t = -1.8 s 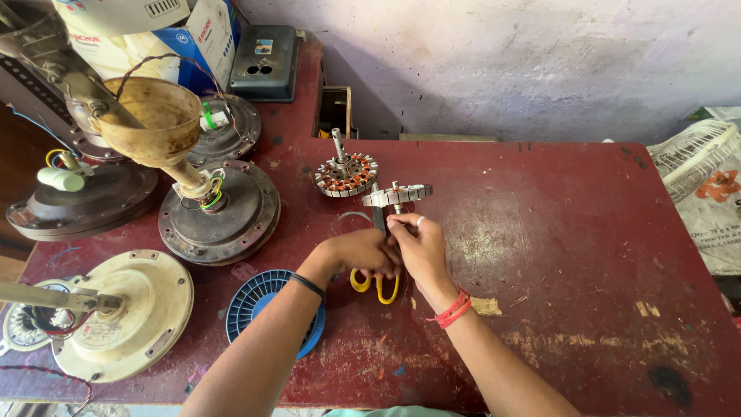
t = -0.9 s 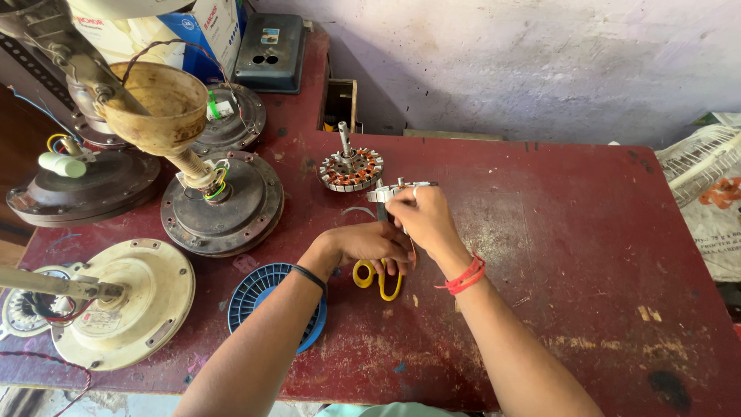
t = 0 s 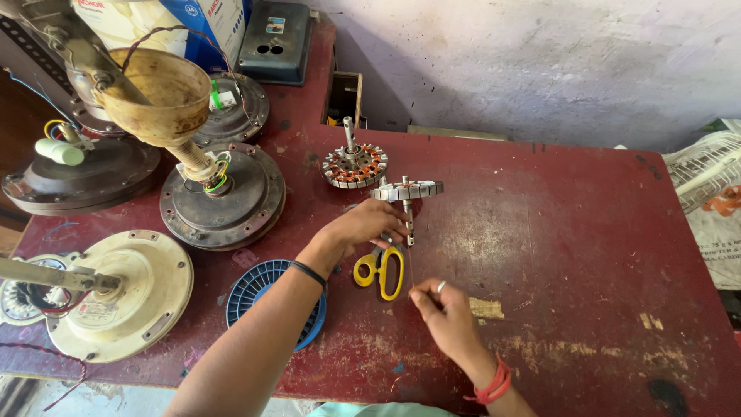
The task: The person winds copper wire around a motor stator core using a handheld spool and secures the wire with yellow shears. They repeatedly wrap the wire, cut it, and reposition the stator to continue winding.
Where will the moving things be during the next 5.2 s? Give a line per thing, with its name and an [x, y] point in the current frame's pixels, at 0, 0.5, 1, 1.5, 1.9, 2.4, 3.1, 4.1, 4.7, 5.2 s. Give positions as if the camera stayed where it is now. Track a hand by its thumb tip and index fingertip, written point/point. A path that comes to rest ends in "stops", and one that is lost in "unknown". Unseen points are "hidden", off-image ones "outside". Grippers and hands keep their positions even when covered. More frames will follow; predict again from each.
thin copper wire strand: [411, 272] [404, 275] [404, 290] [394, 243] [404, 271] [414, 249] [401, 234] [397, 232] [384, 300] [400, 241]
left hand: [402, 223]/[410, 222] [397, 225]/[404, 233] [389, 282]/[393, 293] [389, 290]/[391, 302] [389, 284]/[391, 288] [411, 242]/[412, 258] [399, 277]/[399, 288] [394, 285]/[395, 294] [398, 223]/[406, 229] [395, 262]/[402, 268]
right hand: [416, 296]/[410, 300] [407, 301]/[405, 303] [418, 295]/[413, 300] [403, 209]/[393, 208] [426, 250]/[414, 255] [427, 253]/[418, 253] [408, 224]/[403, 220] [403, 226]/[399, 218] [389, 340]/[387, 337] [406, 233]/[400, 226]

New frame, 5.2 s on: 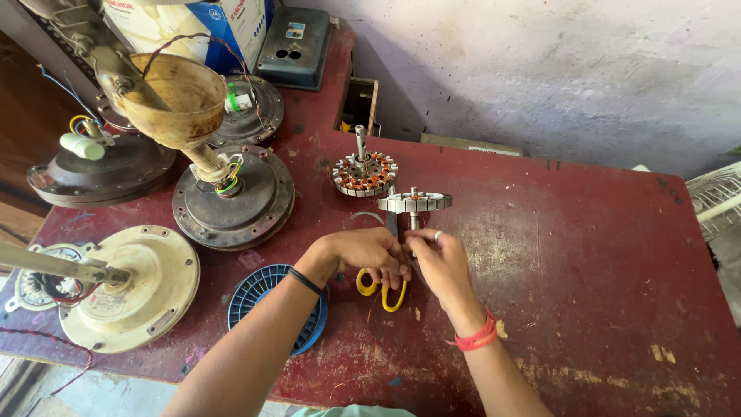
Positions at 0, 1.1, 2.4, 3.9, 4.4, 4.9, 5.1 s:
thin copper wire strand: [405, 249] [408, 273] [403, 280] [398, 310] [395, 292] [400, 299] [400, 300]
left hand: [399, 270]/[405, 277] [406, 235]/[417, 243] [391, 247]/[403, 250] [406, 229]/[416, 237] [409, 219]/[417, 227] [424, 238]/[441, 229] [427, 237]/[442, 224]
right hand: [412, 242]/[406, 234] [410, 292]/[401, 291] [410, 296]/[401, 302] [395, 337]/[388, 337] [392, 321]/[384, 317] [403, 323]/[390, 319] [401, 323]/[391, 322]

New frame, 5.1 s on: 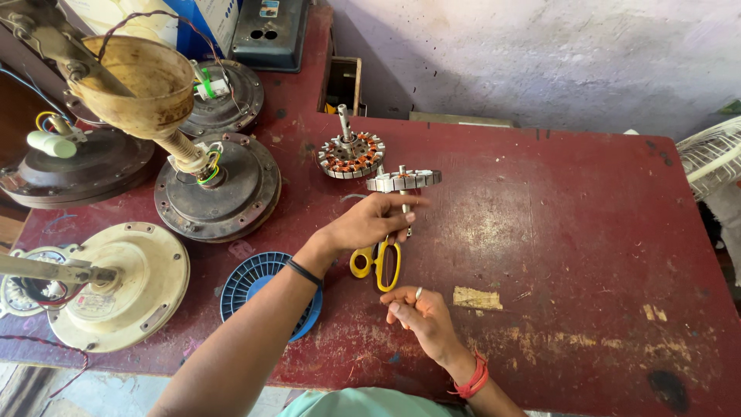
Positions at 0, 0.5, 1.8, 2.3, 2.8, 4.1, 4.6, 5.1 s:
blue spool of copper wire: [271, 298] [271, 298] [271, 298] [271, 298] [271, 298] [356, 211] [338, 194] [316, 214]
thin copper wire strand: [391, 280] [382, 306] [403, 299] [408, 263] [408, 260] [413, 283] [415, 270] hidden
left hand: [414, 216]/[430, 201] [389, 256]/[403, 263] [379, 261]/[385, 258] [310, 315]/[303, 263] [298, 330]/[280, 250] [322, 190]/[329, 173] [310, 177]/[301, 151] [311, 201]/[292, 149]
right hand: [394, 304]/[385, 303] [405, 300]/[393, 298] [408, 319]/[399, 317] [396, 299]/[394, 286] [371, 295]/[365, 284] [355, 239]/[328, 231] [338, 244]/[329, 249] [383, 272]/[374, 270]

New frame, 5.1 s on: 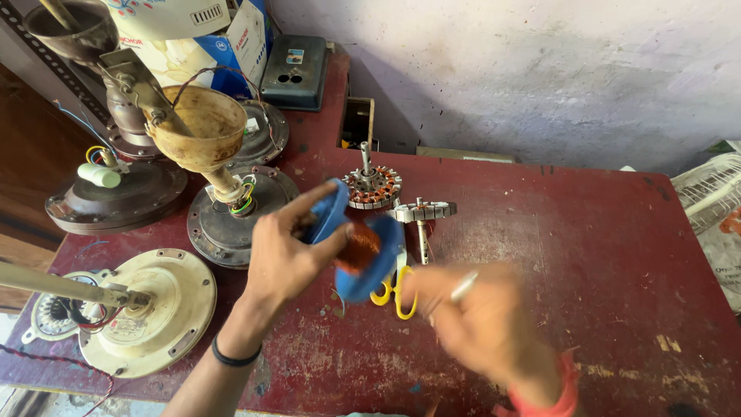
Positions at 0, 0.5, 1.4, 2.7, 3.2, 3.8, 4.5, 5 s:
blue spool of copper wire: [352, 241] [346, 242] [338, 208] [279, 316] stops
thin copper wire strand: hidden hidden hidden [408, 263] [411, 282] [435, 296] [416, 256] [415, 277]
left hand: [347, 228]/[328, 181] [352, 238]/[331, 187] [337, 197]/[311, 171] [420, 228]/[422, 234] [430, 225]/[445, 216] [417, 285]/[428, 292] [408, 295]/[414, 302] [409, 303]/[404, 310]
right hand: [418, 295]/[409, 293] [372, 292]/[358, 291] [331, 324]/[326, 315] [406, 297]/[400, 283] [407, 313]/[402, 306] [448, 293]/[440, 288] [423, 224]/[415, 224] [428, 264]/[423, 267]

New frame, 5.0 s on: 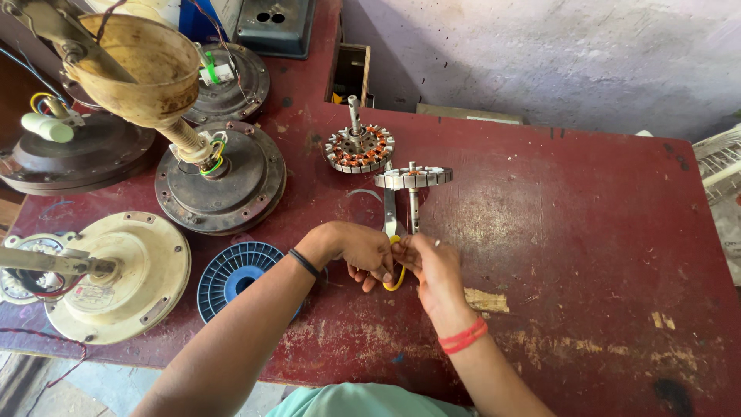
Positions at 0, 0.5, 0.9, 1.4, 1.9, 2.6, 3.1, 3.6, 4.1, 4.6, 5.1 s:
thin copper wire strand: [398, 253] [395, 284] [409, 242] [403, 252] [387, 289] [393, 282] [395, 282] [420, 275] [407, 233] [397, 259] [388, 276]
left hand: [390, 280]/[386, 286] [404, 232]/[405, 244] [396, 260]/[398, 273] [385, 258]/[393, 262] [406, 214]/[410, 220] [422, 214]/[442, 208] [423, 220]/[442, 217] [403, 263]/[413, 271] [390, 272]/[401, 281] [403, 204]/[411, 210] [404, 193]/[411, 199]
right hand: [412, 239]/[407, 242] [393, 305]/[387, 308] [421, 230]/[415, 227] [411, 247]/[406, 249] [388, 314]/[386, 312] [390, 306]/[387, 306] [390, 306]/[387, 306] [438, 265]/[436, 268] [416, 199]/[412, 198] [396, 289]/[391, 290] [381, 309]/[377, 310]

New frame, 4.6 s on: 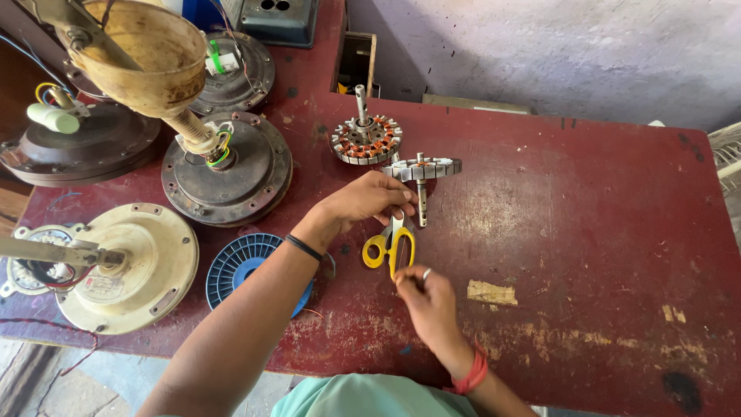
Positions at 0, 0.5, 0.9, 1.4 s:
thin copper wire strand: [401, 253] [391, 269] [390, 272] [411, 271]
left hand: [407, 197]/[414, 204] [408, 186]/[416, 192] [430, 196]/[449, 189] [406, 257]/[413, 262]
right hand: [399, 283]/[395, 284] [385, 303]/[380, 304] [384, 302]/[379, 304] [415, 277]/[409, 277]

